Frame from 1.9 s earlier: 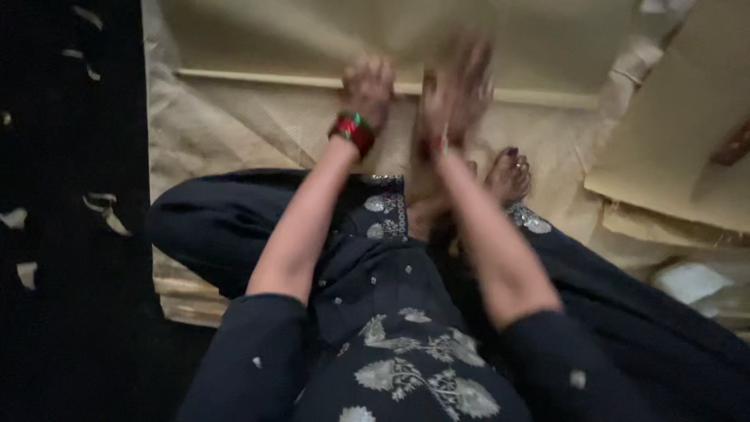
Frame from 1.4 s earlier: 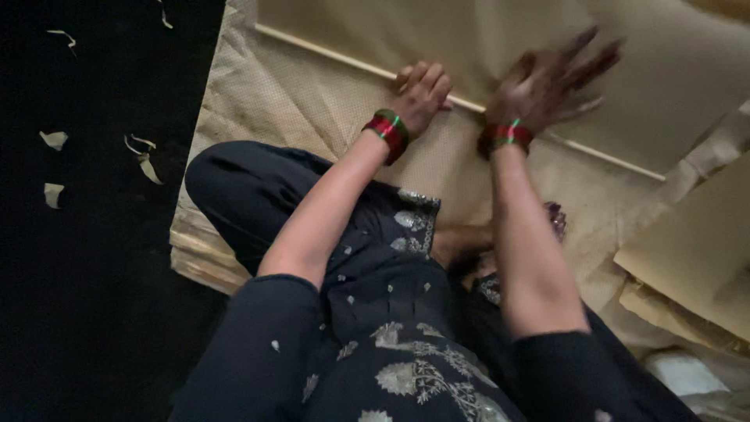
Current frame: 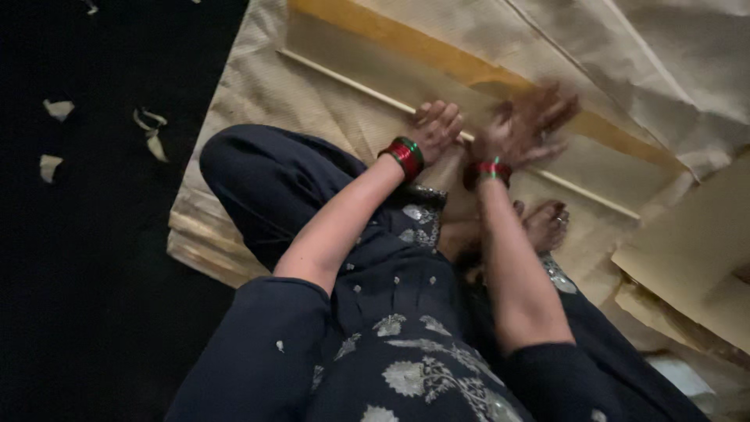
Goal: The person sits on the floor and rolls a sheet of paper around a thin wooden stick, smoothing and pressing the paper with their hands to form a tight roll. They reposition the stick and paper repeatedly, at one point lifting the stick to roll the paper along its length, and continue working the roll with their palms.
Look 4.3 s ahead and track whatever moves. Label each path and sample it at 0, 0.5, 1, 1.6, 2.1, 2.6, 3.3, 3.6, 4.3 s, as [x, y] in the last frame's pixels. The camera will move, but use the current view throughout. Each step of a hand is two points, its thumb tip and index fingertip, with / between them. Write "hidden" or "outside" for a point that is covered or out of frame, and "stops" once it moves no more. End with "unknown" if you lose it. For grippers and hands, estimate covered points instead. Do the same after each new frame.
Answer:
tan paper sheet rolled around a thin stick: [459, 132] [457, 154] [451, 165] [449, 166] [451, 162] [453, 161] [435, 151] [431, 138] [452, 107]
left hand: [464, 137]/[466, 116] [463, 158]/[476, 137] [345, 45]/[352, 28] [316, 32]/[321, 26] [303, 69]/[305, 65] [298, 93]/[300, 100] [421, 149]/[429, 138] [411, 127]/[413, 112] [431, 109]/[431, 86]
right hand: [504, 110]/[547, 90] [490, 126]/[523, 122] [363, 110]/[387, 67] [332, 52]/[324, 23] [326, 74]/[331, 22] [345, 51]/outside [443, 111]/[490, 83] [453, 106]/[516, 75] [515, 82]/[574, 63]

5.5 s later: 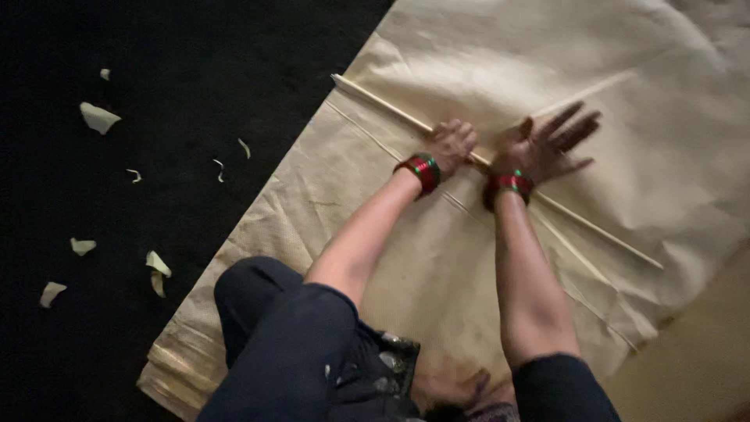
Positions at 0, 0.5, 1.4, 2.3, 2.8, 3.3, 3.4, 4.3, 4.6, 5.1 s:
tan paper sheet rolled around a thin stick: [492, 169] [430, 287] [470, 219] [434, 267] [437, 265] [443, 267] [456, 272] [461, 270] [448, 267] [445, 279]
left hand: [480, 154]/[480, 135] [413, 276]/[415, 255] [445, 153]/[432, 145] [391, 253]/[390, 244] [396, 244]/[397, 245] [402, 243]/[404, 247] [402, 247]/[401, 247] [409, 249]/[414, 245] [407, 245]/[411, 244] [394, 262]/[396, 256]
right hand: [528, 118]/[578, 106] [448, 263]/[489, 254] [478, 180]/[528, 172] [483, 269]/[522, 265] [425, 260]/[437, 249] [465, 304]/[472, 298] [448, 298]/[473, 287] outside/[422, 418] outside [499, 327]/[531, 298]

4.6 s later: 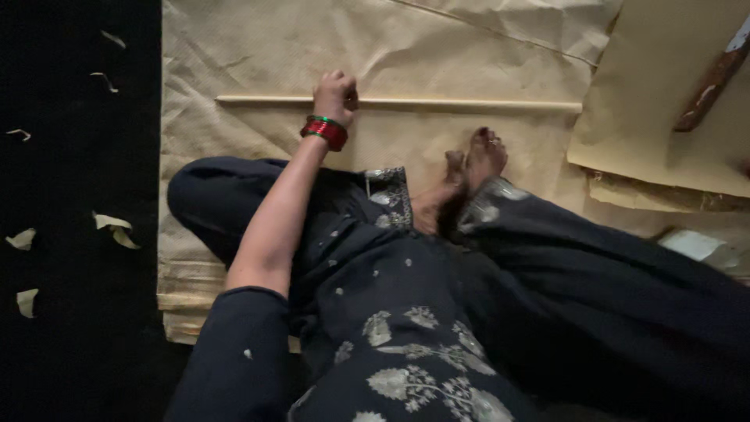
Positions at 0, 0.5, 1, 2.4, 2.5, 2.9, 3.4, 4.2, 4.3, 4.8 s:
tan paper sheet rolled around a thin stick: [398, 103] [399, 110] [397, 102] [366, 132] [366, 131] [359, 127] [389, 108] [395, 92] stops
left hand: [351, 103]/[353, 96] [342, 113]/[341, 106] [339, 101]/[340, 104] [330, 140]/[335, 120] [330, 140]/[334, 119] [326, 140]/[332, 119] [377, 119]/[379, 110] [426, 104]/[417, 78] [425, 107]/[418, 79] [432, 104]/[424, 78]
right hand: [602, 191]/[620, 117] [469, 136]/[485, 91] [487, 111]/[479, 99] [652, 261]/[675, 265] [644, 255]/[673, 262] [572, 215]/[601, 210] [732, 143]/[738, 122] [278, 49]/[247, 67] [281, 44]/[253, 63] [307, 45]/[270, 59]

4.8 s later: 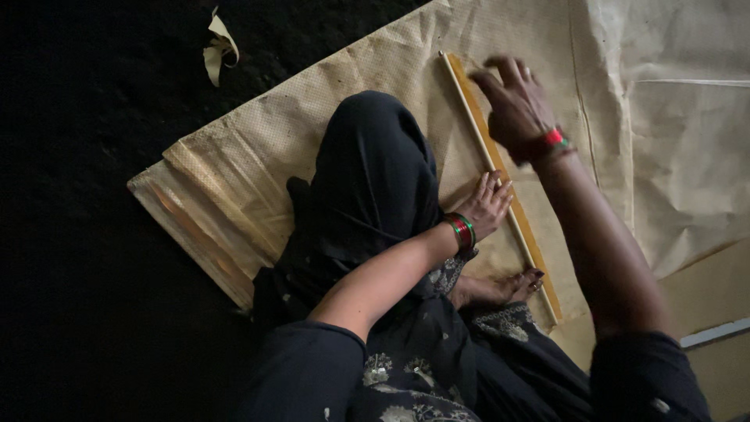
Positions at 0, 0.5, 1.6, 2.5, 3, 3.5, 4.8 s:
tan paper sheet rolled around a thin stick: [503, 188] [501, 186] [499, 183] [493, 187] [490, 191] [480, 191] [460, 182]
left hand: [500, 213]/[511, 192] [500, 214]/[512, 193] [500, 216]/[508, 197] [486, 215]/[497, 195] [473, 213]/[487, 193] [458, 200]/[476, 184] [427, 175]/[449, 161]
right hand: [503, 105]/[472, 81] [502, 79]/[471, 63] [506, 128]/[482, 115] [522, 190]/[496, 174] [528, 216]/[502, 198] [519, 249]/[510, 225] [466, 273]/[486, 270]

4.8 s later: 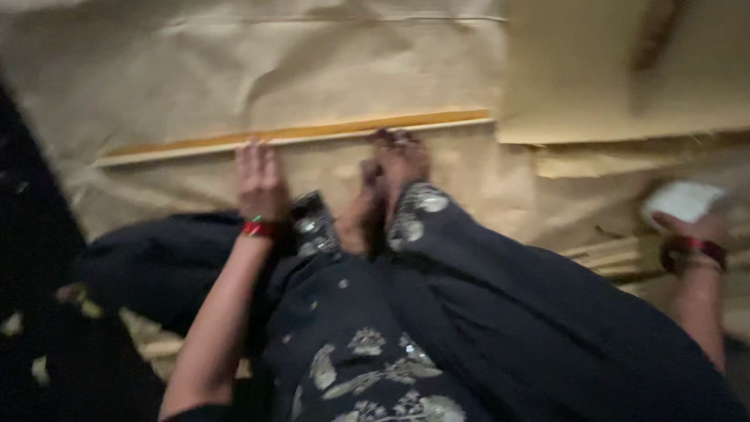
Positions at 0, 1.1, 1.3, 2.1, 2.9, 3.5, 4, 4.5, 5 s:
tan paper sheet rolled around a thin stick: [299, 136] [311, 121] [318, 122] [319, 123] [313, 127] [308, 128] [308, 127] [317, 125] [317, 121]
left hand: [271, 171]/[265, 144] [319, 142]/[308, 118] [319, 144]/[307, 119] [313, 147]/[301, 126] [300, 154]/[291, 132] [294, 160]/[286, 136] [296, 158]/[288, 134] [305, 150]/[296, 130] [315, 145]/[303, 122]
right hand: [424, 159]/[439, 131] [399, 111]/[386, 109] [429, 101]/[411, 102] [476, 82]/[447, 97] [539, 80]/[495, 95] [554, 82]/[514, 97] [559, 84]/[521, 95] [500, 86]/[463, 98] [385, 113]/[343, 110]

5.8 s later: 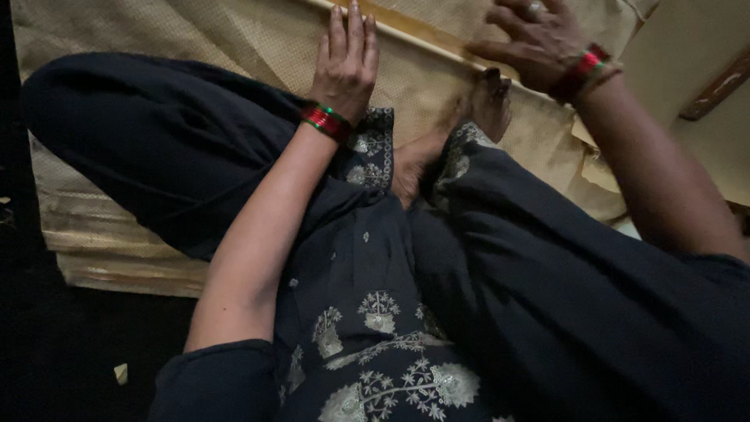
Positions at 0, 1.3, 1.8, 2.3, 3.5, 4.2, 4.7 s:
tan paper sheet rolled around a thin stick: [381, 23] [387, 22] [380, 21] [391, 28] outside outside [361, 52]
left hand: [364, 51]/[363, 16] [379, 52]/[378, 19] [383, 61]/[381, 35] [369, 59]/[373, 23] outside outside [284, 4]/outside
right hand: [502, 57]/[468, 43] outside [368, 17]/outside [421, 6]/outside outside outside [503, 66]/[554, 47]

